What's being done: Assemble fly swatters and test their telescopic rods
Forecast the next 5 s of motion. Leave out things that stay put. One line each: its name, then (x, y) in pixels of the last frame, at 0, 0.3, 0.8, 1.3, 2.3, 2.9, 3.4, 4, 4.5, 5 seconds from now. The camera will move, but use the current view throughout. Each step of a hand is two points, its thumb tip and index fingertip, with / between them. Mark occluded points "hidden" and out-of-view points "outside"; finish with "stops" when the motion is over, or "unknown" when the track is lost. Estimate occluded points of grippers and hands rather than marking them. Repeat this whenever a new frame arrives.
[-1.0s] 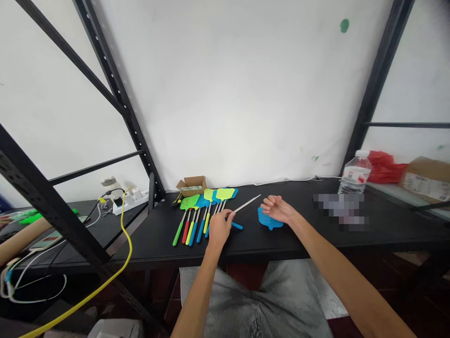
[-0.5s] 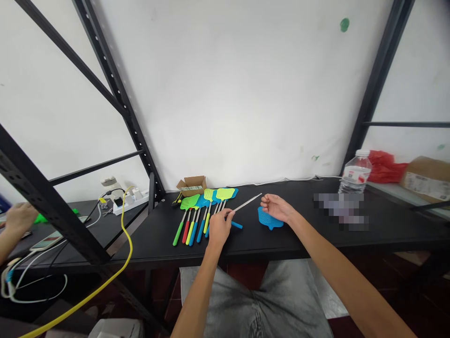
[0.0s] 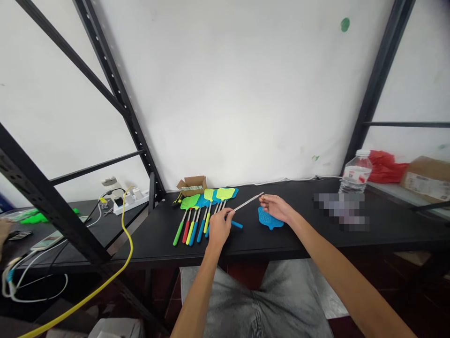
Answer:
silver telescopic rod: (247, 203) (248, 203) (250, 203) (257, 198) (257, 200) (257, 200) (256, 201) (254, 202) stops
blue swatter handle: (236, 224) (236, 224) (236, 224) (233, 214) (235, 216) stops
right hand: (264, 197)/(263, 198) (263, 194)/(261, 196) (261, 198)/(260, 197) (267, 191)/(269, 191) (268, 191)/(270, 190) (267, 192)/(269, 191) (266, 192)/(268, 191) (264, 194)/(265, 193) stops

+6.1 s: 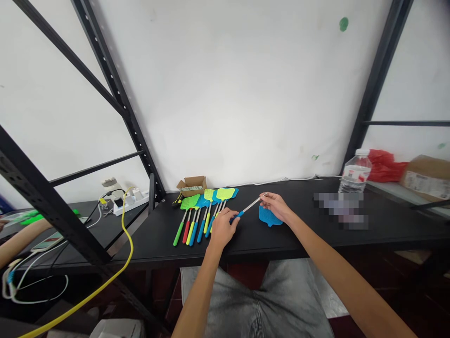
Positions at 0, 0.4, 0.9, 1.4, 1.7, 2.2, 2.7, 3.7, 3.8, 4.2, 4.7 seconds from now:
right hand: (262, 197)/(261, 196) (261, 197)/(260, 197) (260, 198)/(259, 198) (259, 199)/(258, 199) (259, 199)/(258, 199) (259, 200)/(257, 200) (258, 201)/(256, 201) (259, 199)/(256, 198) (262, 196)/(259, 194) (260, 204)/(263, 195) (271, 222)/(274, 199)

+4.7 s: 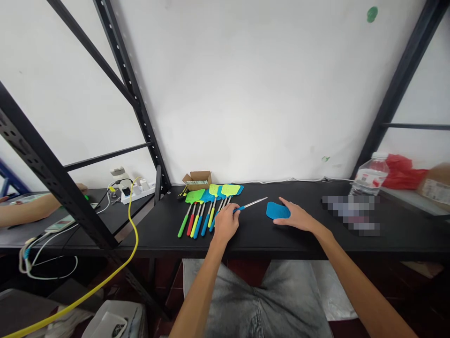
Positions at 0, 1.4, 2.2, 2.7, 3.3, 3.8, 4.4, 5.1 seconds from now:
blue swatter head: (278, 211) (272, 193) (274, 192) (277, 190) stops
right hand: (276, 221)/(280, 198) (272, 193)/(274, 188) (274, 192)/(275, 186) (279, 190)/(280, 187) (281, 190)/(280, 187) (282, 191)/(281, 188) (283, 191)/(286, 191) (283, 191)/(287, 191)

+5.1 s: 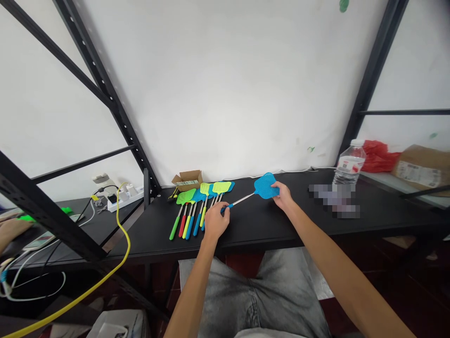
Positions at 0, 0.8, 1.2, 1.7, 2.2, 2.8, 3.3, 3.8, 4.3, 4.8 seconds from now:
silver telescopic rod: (243, 199) (242, 201) (242, 201) (242, 201) (207, 196) (210, 203) (213, 200) (220, 192) (247, 194) (250, 195)
blue swatter handle: (226, 208) (225, 211) (225, 211) (226, 212) (201, 216) (203, 220) (206, 216) (221, 218) (237, 220) (232, 217)
blue swatter head: (266, 186) (264, 187) (262, 188) (262, 189) (213, 176) (220, 189) (220, 189) (232, 170) (258, 175) (264, 176)
left hand: (228, 208)/(230, 206) (230, 208)/(231, 207) (231, 209)/(231, 207) (232, 209)/(231, 206) (202, 211)/(202, 200) (206, 212)/(205, 212) (214, 203)/(211, 206) (223, 189)/(222, 191) (252, 191)/(253, 199) (255, 193)/(254, 203)
right hand: (272, 184)/(275, 183) (269, 187)/(275, 188) (268, 188)/(274, 190) (266, 188)/(273, 190) (264, 187)/(260, 184) (264, 187)/(260, 185) (263, 188)/(258, 187) (259, 186)/(255, 187) (249, 183)/(247, 187) (256, 182)/(253, 188)

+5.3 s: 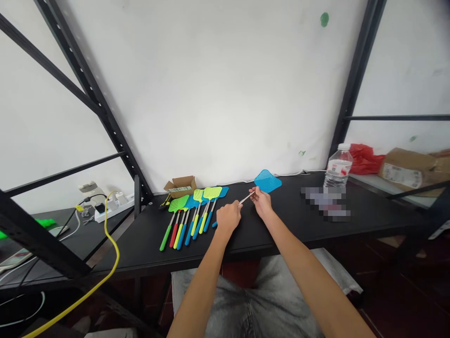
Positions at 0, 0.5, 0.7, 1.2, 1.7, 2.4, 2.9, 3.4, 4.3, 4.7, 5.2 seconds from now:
blue swatter handle: (220, 221) (214, 223) (212, 225) (212, 225) (215, 224) (211, 220) (206, 212) (205, 213) (200, 212) (196, 210) (199, 213)
blue swatter head: (267, 181) (274, 181) (270, 180) (268, 176) (271, 173) (277, 174) (281, 178) (285, 178) (288, 179) (293, 180) (299, 176)
left hand: (241, 205)/(237, 207) (236, 210)/(232, 213) (235, 210)/(232, 212) (236, 209)/(235, 207) (237, 208)/(236, 207) (234, 206)/(235, 203) (228, 203)/(230, 201) (235, 203)/(234, 202) (229, 203)/(231, 201) (222, 203)/(225, 201) (230, 204)/(231, 200)
right hand: (255, 185)/(253, 190) (263, 182)/(259, 187) (256, 184)/(252, 189) (240, 199)/(239, 204) (246, 192)/(244, 196) (251, 189)/(248, 193) (253, 188)/(250, 192) (240, 195)/(237, 200) (246, 191)/(244, 197) (252, 188)/(250, 194) (242, 195)/(239, 198)

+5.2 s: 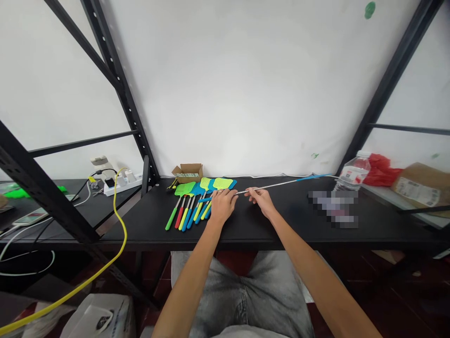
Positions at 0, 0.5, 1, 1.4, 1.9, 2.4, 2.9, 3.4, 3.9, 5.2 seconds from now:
silver telescopic rod: (254, 190) (257, 189) (258, 188) (255, 187) (251, 186) (248, 188) (241, 187) (234, 188) (225, 188) (239, 188)
blue swatter handle: (205, 200) (205, 198) (197, 192) (192, 191) (186, 180) (179, 188) (172, 189) (164, 192) (155, 194) (170, 193)
blue swatter head: (312, 177) (315, 177) (328, 181) (325, 182) (324, 193) (317, 187) (305, 185) (303, 184) (293, 185) (306, 181)
left hand: (237, 196)/(237, 192) (236, 194)/(236, 192) (221, 190)/(224, 190) (218, 190)/(223, 188) (234, 192)/(234, 197) (224, 185)/(228, 193) (219, 185)/(222, 192) (228, 187)/(229, 194) (219, 186)/(222, 193) (221, 185)/(226, 193)
right hand: (250, 188)/(246, 191) (253, 186)/(249, 190) (265, 181)/(261, 187) (266, 182)/(261, 186) (256, 185)/(252, 185) (256, 186)/(253, 187) (259, 184)/(256, 186) (255, 186)/(250, 188) (260, 184)/(257, 186) (263, 182)/(259, 185)

